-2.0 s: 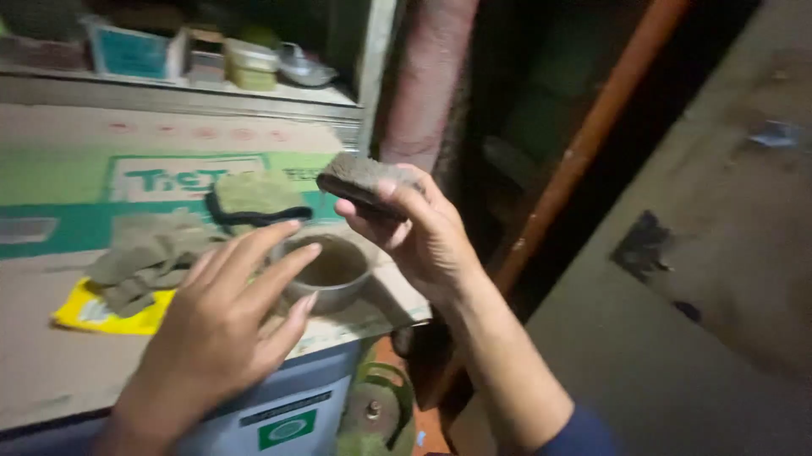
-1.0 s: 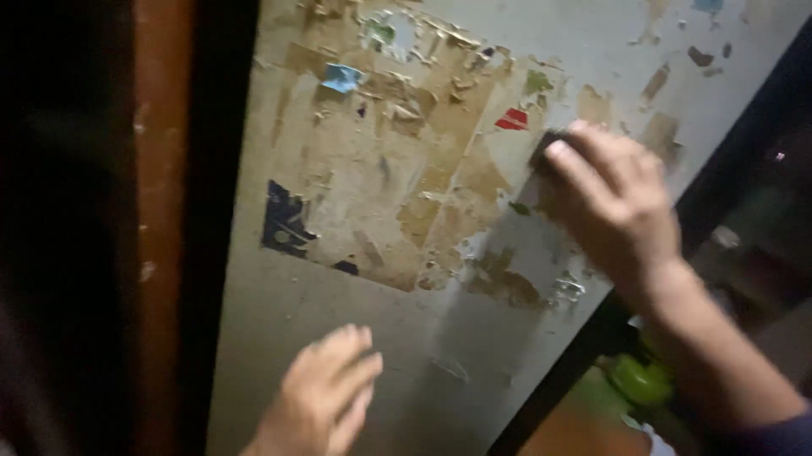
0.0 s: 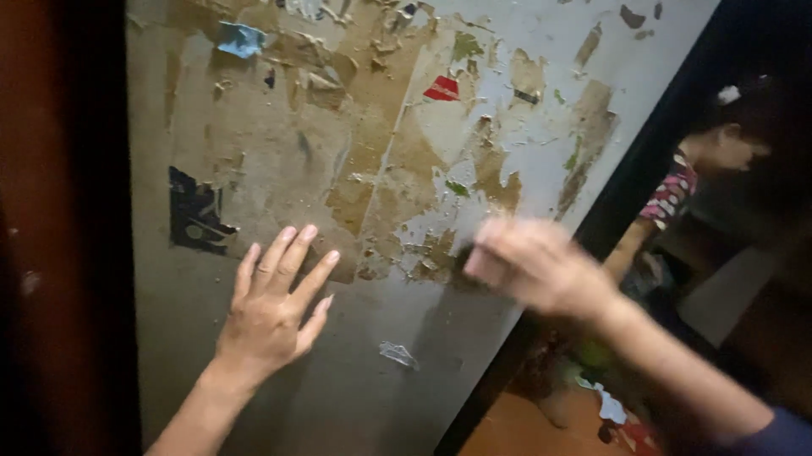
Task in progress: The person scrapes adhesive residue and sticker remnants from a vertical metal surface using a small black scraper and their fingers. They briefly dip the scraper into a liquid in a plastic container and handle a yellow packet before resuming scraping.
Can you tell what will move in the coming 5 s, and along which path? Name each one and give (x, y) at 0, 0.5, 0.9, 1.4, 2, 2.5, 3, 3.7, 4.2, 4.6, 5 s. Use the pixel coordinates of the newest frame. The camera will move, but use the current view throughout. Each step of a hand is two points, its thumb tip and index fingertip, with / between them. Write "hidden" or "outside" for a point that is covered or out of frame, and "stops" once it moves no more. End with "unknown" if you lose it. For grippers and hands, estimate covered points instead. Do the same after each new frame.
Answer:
small black scraper block: (475, 258) (605, 161) (561, 227) (575, 167) (530, 127) (587, 24) (478, 70) (452, 48) (373, 254) (366, 290) (400, 302)
left hand: (327, 299)/(338, 256) (329, 296)/(337, 253) (333, 297)/(338, 255) (359, 285)/(363, 242) (355, 286)/(362, 242) (353, 285)/(361, 241) (352, 284)/(359, 242) (338, 288)/(344, 247) (311, 287)/(321, 253) (314, 293)/(323, 254) (314, 294)/(321, 254)
right hand: (495, 257)/(475, 250) (587, 192)/(584, 179) (564, 249)/(550, 240) (555, 197)/(555, 181) (543, 133)/(545, 117) (540, 54)/(559, 33) (482, 90)/(471, 78) (437, 83)/(439, 67) (402, 253)/(366, 245) (402, 290)/(358, 286) (444, 300)/(409, 297)

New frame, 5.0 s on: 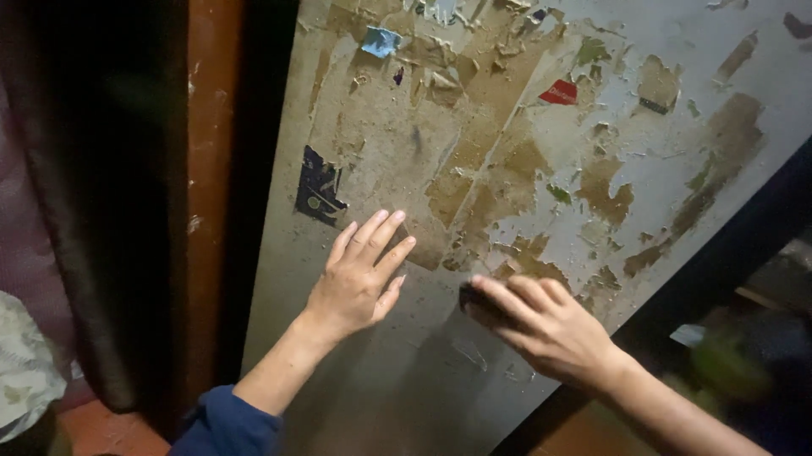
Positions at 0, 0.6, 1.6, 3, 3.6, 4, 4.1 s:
small black scraper block: (480, 300) (557, 300) (465, 165) (407, 167) outside (417, 3) outside
left hand: (401, 277)/(413, 242) (404, 286)/(416, 241) (393, 288)/(405, 250) (336, 247)/(341, 228) (328, 255)/(329, 234) (323, 286)/(318, 267) (319, 271)/(319, 248)
right hand: (525, 307)/(490, 297) (588, 331)/(545, 306) (469, 151)/(461, 138) (423, 178)/(401, 162) (434, 21)/outside (401, 57)/(388, 16) (400, 36)/(402, 20)

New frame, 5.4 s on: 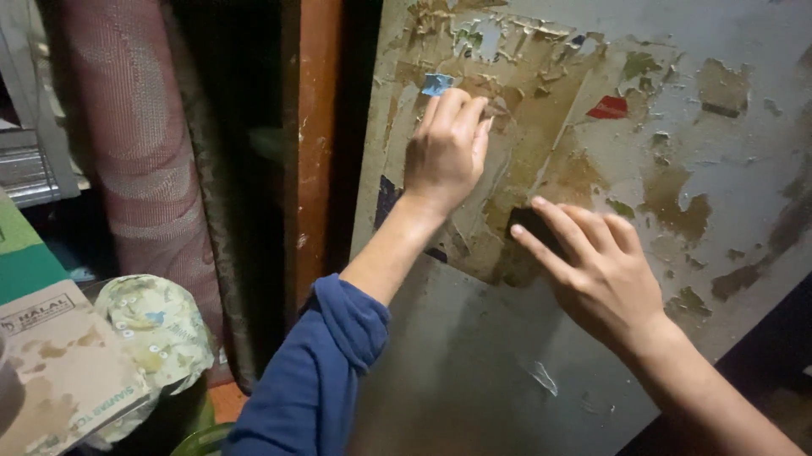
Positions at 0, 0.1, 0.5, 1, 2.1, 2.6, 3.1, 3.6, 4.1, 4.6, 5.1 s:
small black scraper block: (533, 225) (527, 208) (552, 199) (554, 199) (564, 203) (564, 201) (561, 199) stops
left hand: (484, 120)/(484, 107) (494, 118)/(491, 118) (485, 124)/(480, 105) (477, 119)/(476, 101) (496, 125)/(499, 122) (477, 128)/(482, 145) (515, 124)/(500, 100) (504, 115)/(493, 117) (470, 96)/(473, 105) (509, 104)/(488, 88) (411, 89)/(419, 104)
right hand: (569, 248)/(516, 226) (566, 230)/(514, 212) (580, 226)/(535, 201) (589, 222)/(537, 204) (598, 227)/(547, 208) (596, 225)/(548, 208) (586, 227)/(548, 209) (591, 228)/(545, 209) (586, 227)/(542, 207) stops

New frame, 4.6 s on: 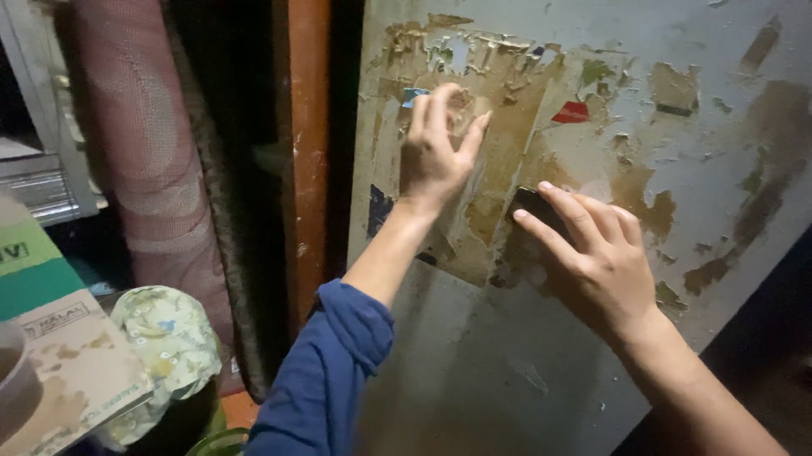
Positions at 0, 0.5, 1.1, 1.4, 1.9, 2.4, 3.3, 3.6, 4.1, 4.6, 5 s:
tape strip with blue sticker scrap: (414, 98) (416, 106) (413, 103) (414, 96) (385, 100) (379, 98) (371, 141) (381, 109) (396, 95) (394, 99) (369, 118)
left hand: (484, 116)/(465, 102) (394, 106)/(403, 119) (397, 81)/(403, 97) (390, 80)/(392, 95) (396, 102)/(372, 91) (376, 107)/(380, 116) (359, 159)/(366, 167) (360, 101)/(346, 131) (368, 74)/(364, 91) (357, 80)/(358, 83) (339, 100)/(338, 112)

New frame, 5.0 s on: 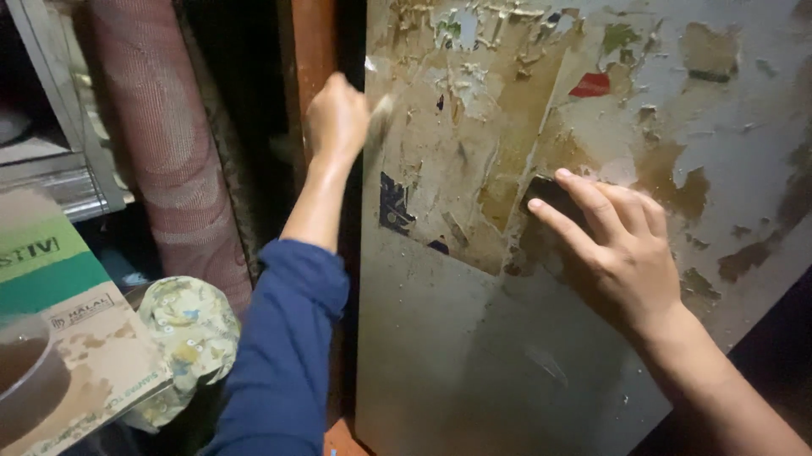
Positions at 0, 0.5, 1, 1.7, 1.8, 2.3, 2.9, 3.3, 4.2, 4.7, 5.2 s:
small black scraper block: (549, 195) (548, 198) (547, 202) (552, 203) (558, 202) (557, 206) (561, 206) (560, 205) (563, 208) (528, 193) (495, 151)
tape strip with blue sticker scrap: (381, 106) (384, 154) (384, 132) (386, 163) (391, 201) hidden hidden hidden hidden hidden hidden
left hand: (349, 89)/(349, 101) (368, 57)/(372, 80) (366, 68)/(367, 82) (354, 113)/(362, 107) (361, 160)/(366, 139) (411, 254)/(407, 239) (451, 263)/(448, 256) (444, 253)/(442, 266) (437, 259)/(441, 258) (429, 282)/(432, 275) (413, 282)/(414, 270)
right hand: (581, 217)/(534, 203) (570, 220)/(535, 204) (578, 222)/(533, 206) (578, 226)/(540, 209) (580, 225)/(542, 209) (573, 235)/(543, 210) (575, 232)/(543, 213) (570, 232)/(545, 211) (572, 234)/(546, 215) (551, 224)/(517, 202) (508, 177)/(495, 169)

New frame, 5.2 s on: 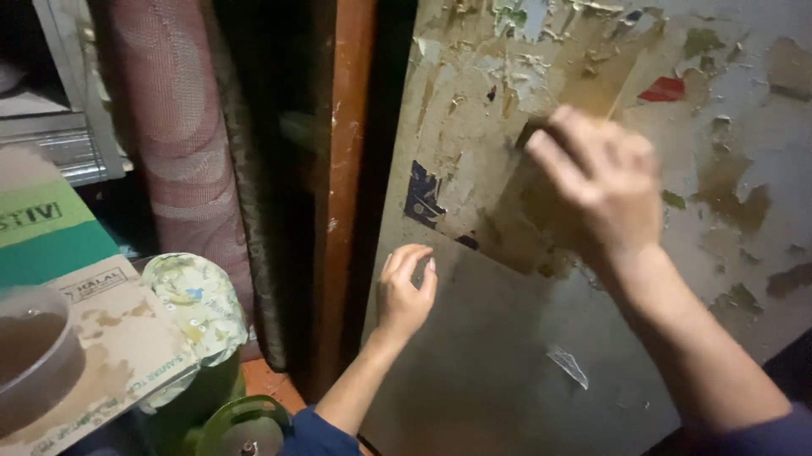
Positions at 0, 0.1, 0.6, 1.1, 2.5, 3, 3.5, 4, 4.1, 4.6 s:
small black scraper block: (535, 133) (490, 170) (412, 189) (389, 206) hidden (416, 10) (465, 202) (527, 264) (537, 255) (548, 184)
left hand: (431, 262)/(432, 251) (431, 266)/(430, 251) (394, 283)/(392, 266) (382, 309)/(381, 297) (404, 343)/(407, 330) (432, 349)/(433, 335) (412, 311)/(408, 290) (472, 256)/(475, 226) (479, 255)/(483, 226) (493, 133)/(495, 104)
right hand: (546, 161)/(534, 152) (499, 170)/(495, 169) (419, 193)/(412, 195) (401, 220)/(390, 195) (456, 20)/(426, 10) (433, 29)/(424, 17) (492, 218)/(481, 206) (541, 273)/(534, 266) (560, 251)/(552, 244) (580, 192)/(559, 170)

